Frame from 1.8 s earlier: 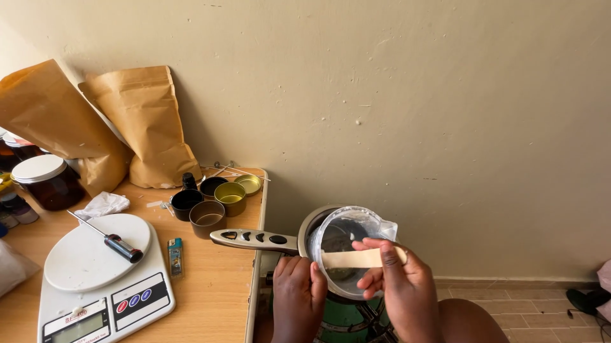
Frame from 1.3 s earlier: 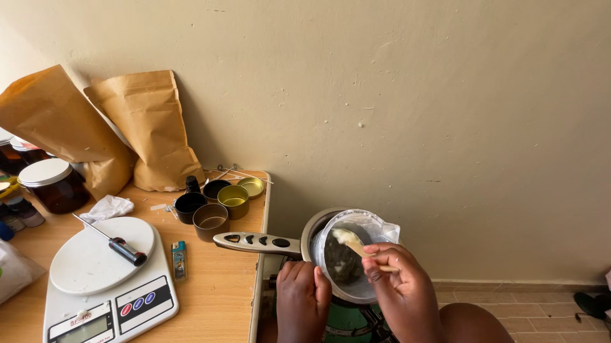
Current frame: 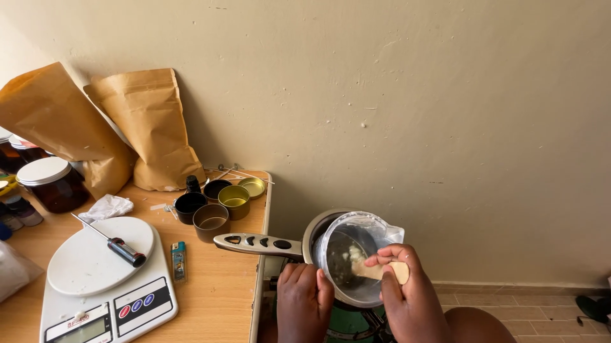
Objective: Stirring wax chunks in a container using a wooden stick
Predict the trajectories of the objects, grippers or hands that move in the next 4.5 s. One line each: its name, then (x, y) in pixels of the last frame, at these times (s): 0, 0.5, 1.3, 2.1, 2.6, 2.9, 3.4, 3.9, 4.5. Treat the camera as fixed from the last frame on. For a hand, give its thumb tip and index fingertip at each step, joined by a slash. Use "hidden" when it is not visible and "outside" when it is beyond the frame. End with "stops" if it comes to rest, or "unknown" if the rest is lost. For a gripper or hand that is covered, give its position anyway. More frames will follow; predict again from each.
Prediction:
wooden stirring stick: (380, 272) (376, 264) (376, 270) (388, 268) (382, 270) (367, 254) (380, 264) (365, 270) (381, 263)
right hand: (387, 269)/(379, 259) (392, 260)/(389, 260) (384, 267)/(376, 258) (383, 268)/(385, 267) (393, 275)/(374, 270) (387, 265)/(367, 262) (395, 267)/(376, 265) (374, 270)/(369, 261) (397, 264)/(394, 238)

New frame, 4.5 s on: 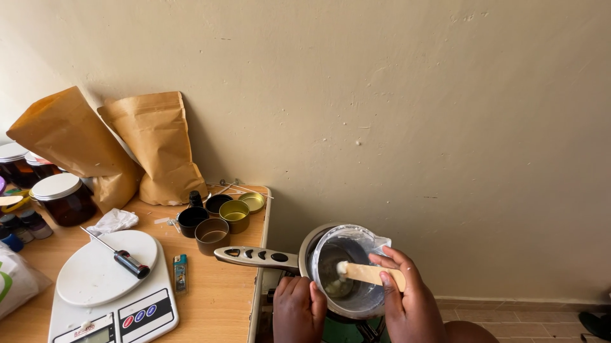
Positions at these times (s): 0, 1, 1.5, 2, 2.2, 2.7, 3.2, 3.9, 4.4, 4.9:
wooden stirring stick: (371, 274) (380, 233) (379, 230) (390, 230) (366, 231) (363, 261) (369, 274) (398, 291) (405, 306) (405, 295)
right hand: (386, 275)/(384, 251) (400, 226)/(383, 224) (397, 220)/(379, 221) (410, 221)/(394, 222) (380, 227)/(362, 226) (366, 255)/(356, 261) (379, 285)/(366, 284) (418, 302)/(405, 303) (419, 321)/(419, 314) (427, 302)/(447, 296)

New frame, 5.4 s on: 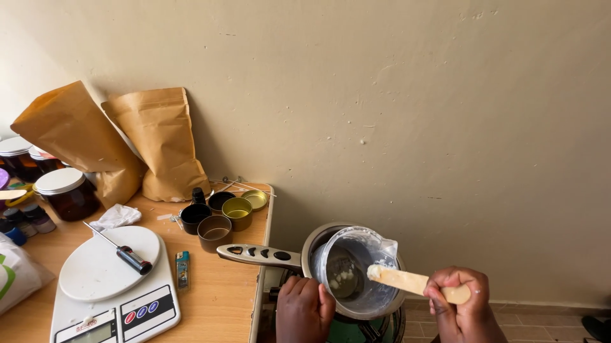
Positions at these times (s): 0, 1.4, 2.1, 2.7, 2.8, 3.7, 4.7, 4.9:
wooden stirring stick: (417, 284) (358, 272) (386, 242) (390, 196) (394, 194) (393, 212) (412, 225) (406, 221)
right hand: (436, 293)/(449, 286) (360, 276)/(357, 275) (405, 235)/(389, 234) (409, 161)/(403, 167) (415, 158)/(408, 164) (409, 176)/(414, 185) (434, 202)/(431, 209) (427, 203)/(426, 211)

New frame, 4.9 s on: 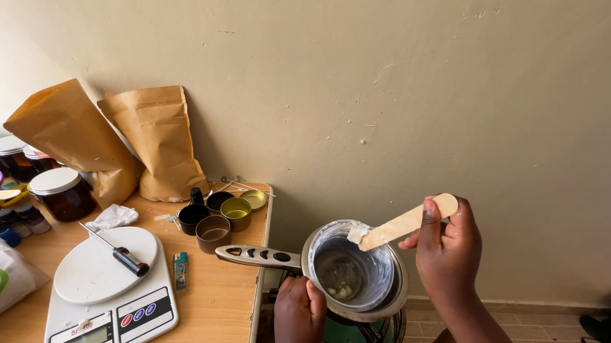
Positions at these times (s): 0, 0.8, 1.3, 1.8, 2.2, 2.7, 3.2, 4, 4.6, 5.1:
wooden stirring stick: (408, 222) (351, 213) (362, 238) (371, 266) (355, 267) (376, 257) (393, 243) (366, 219) (385, 234) (358, 224)
right hand: (430, 203)/(428, 211) (364, 197)/(357, 200) (373, 234)/(366, 237) (375, 260)/(359, 267) (370, 256)/(354, 262) (386, 265)/(377, 258) (410, 232)/(393, 232) (375, 209)/(361, 214) (398, 214)/(386, 225) (362, 212)/(352, 218)

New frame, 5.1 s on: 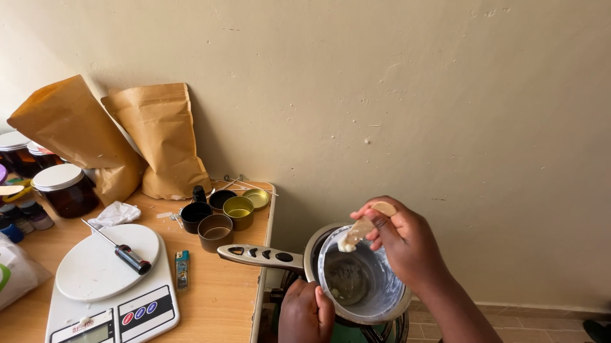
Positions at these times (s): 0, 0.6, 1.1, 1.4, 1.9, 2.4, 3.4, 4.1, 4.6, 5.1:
wooden stirring stick: (366, 225) (369, 280) (364, 286) (380, 298) (377, 235) (391, 206) (413, 221) (429, 200) (435, 244) (416, 227)
right hand: (370, 212)/(359, 218) (368, 292)/(368, 293) (368, 289)/(360, 279) (382, 297)/(366, 284) (396, 221)/(388, 221) (406, 178)/(403, 184) (454, 192)/(445, 196) (458, 175)/(450, 176) (456, 231)/(448, 230) (435, 213)/(428, 212)

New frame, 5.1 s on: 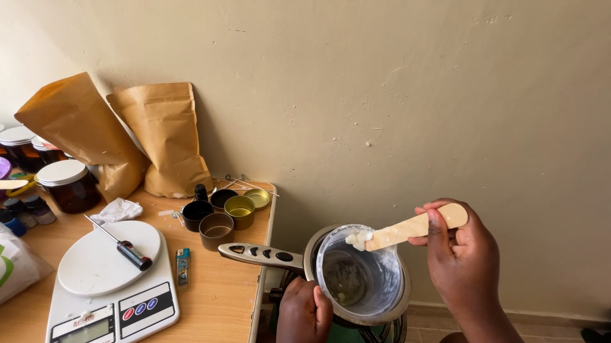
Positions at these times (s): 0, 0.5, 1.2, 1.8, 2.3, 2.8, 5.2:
wooden stirring stick: (415, 227) (392, 244) (353, 270) (380, 279) (386, 231) (404, 210) (436, 233)
right hand: (435, 213)/(428, 212) (412, 232)/(404, 228) (358, 264)/(346, 271) (394, 291)/(387, 278) (402, 226)/(390, 230) (425, 201)/(418, 201) (452, 213)/(452, 201)

